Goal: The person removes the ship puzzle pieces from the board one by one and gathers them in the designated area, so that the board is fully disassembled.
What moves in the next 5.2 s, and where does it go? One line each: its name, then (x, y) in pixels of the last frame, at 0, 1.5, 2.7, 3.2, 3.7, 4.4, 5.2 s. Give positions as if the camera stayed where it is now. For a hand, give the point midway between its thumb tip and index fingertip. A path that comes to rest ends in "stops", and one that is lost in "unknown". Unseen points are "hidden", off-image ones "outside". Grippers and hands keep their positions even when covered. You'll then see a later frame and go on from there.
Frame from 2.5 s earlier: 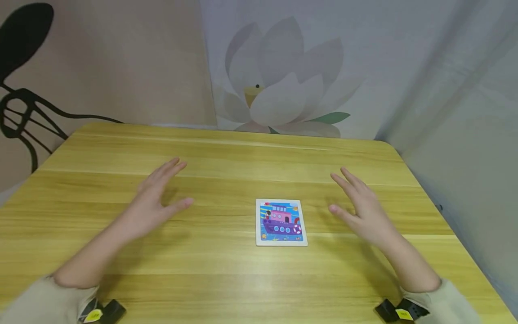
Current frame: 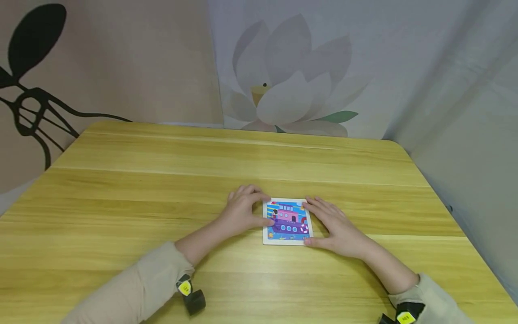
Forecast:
blue striped puzzle piece with red patch and child's head: (273, 208) (273, 208) (274, 207) (273, 207) (273, 202) (236, 196) (204, 193)
left hand: (268, 212) (268, 209) (267, 208) (268, 207) (265, 200) (229, 193) (197, 191)

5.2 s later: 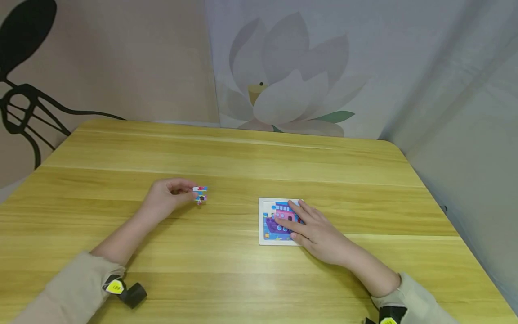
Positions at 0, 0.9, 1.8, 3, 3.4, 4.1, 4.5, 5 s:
left hand: (193, 191) (185, 194) (185, 186) (246, 202) (264, 205) (270, 209) stops

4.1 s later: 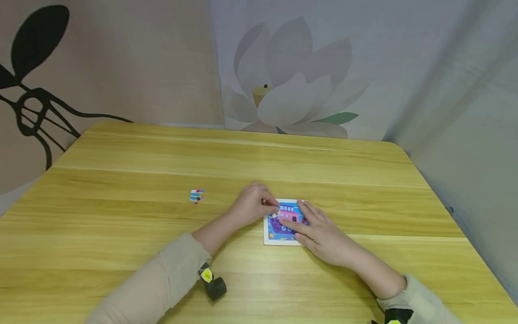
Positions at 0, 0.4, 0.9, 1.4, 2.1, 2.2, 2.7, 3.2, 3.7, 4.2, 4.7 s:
blue and pink puzzle piece with cabin windows: (287, 208) (287, 208) (287, 208) (287, 208) (288, 208) (287, 207) (288, 207) (287, 201) (266, 203) (238, 198) (223, 192)
left hand: (274, 209) (275, 208) (276, 209) (279, 207) (279, 206) (279, 206) (279, 203) (277, 199) (257, 201) (230, 195) (215, 190)

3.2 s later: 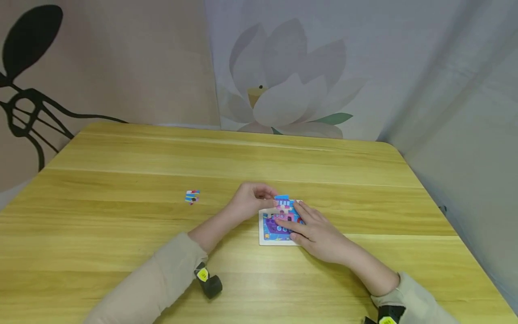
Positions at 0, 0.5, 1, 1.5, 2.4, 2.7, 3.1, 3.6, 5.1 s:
blue and pink puzzle piece with cabin windows: (282, 202) (262, 204) (234, 199) (218, 193) (214, 194) stops
left hand: (273, 199) (252, 202) (225, 196) (210, 191) (206, 193) (207, 194) (207, 194) (208, 192) (268, 205)

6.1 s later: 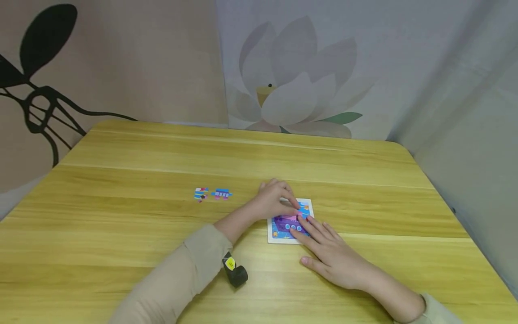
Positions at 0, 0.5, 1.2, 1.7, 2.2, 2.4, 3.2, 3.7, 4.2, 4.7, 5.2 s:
blue sky corner puzzle piece with orange spot: (303, 207) (303, 207) (304, 207) (304, 206) (296, 200) (293, 198) (253, 192) (245, 194) stops
left hand: (294, 212) (294, 211) (297, 206) (297, 202) (290, 196) (286, 194) (247, 188) (240, 191) stops

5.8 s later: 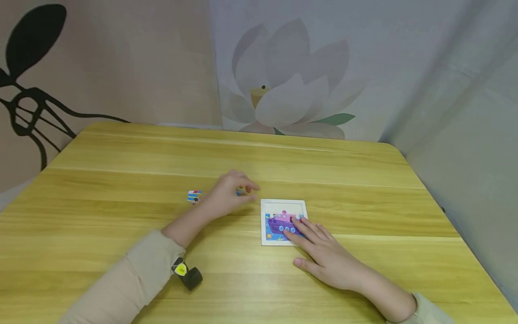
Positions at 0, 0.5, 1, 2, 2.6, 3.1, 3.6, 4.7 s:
purple puzzle piece with ship's bow: (272, 221) (272, 221) (272, 221) (273, 221) (273, 219) (273, 214) (260, 217) (205, 219)
left hand: (254, 194) (263, 212) (267, 221) (266, 222) (267, 219) (266, 211) (252, 213) (197, 215)

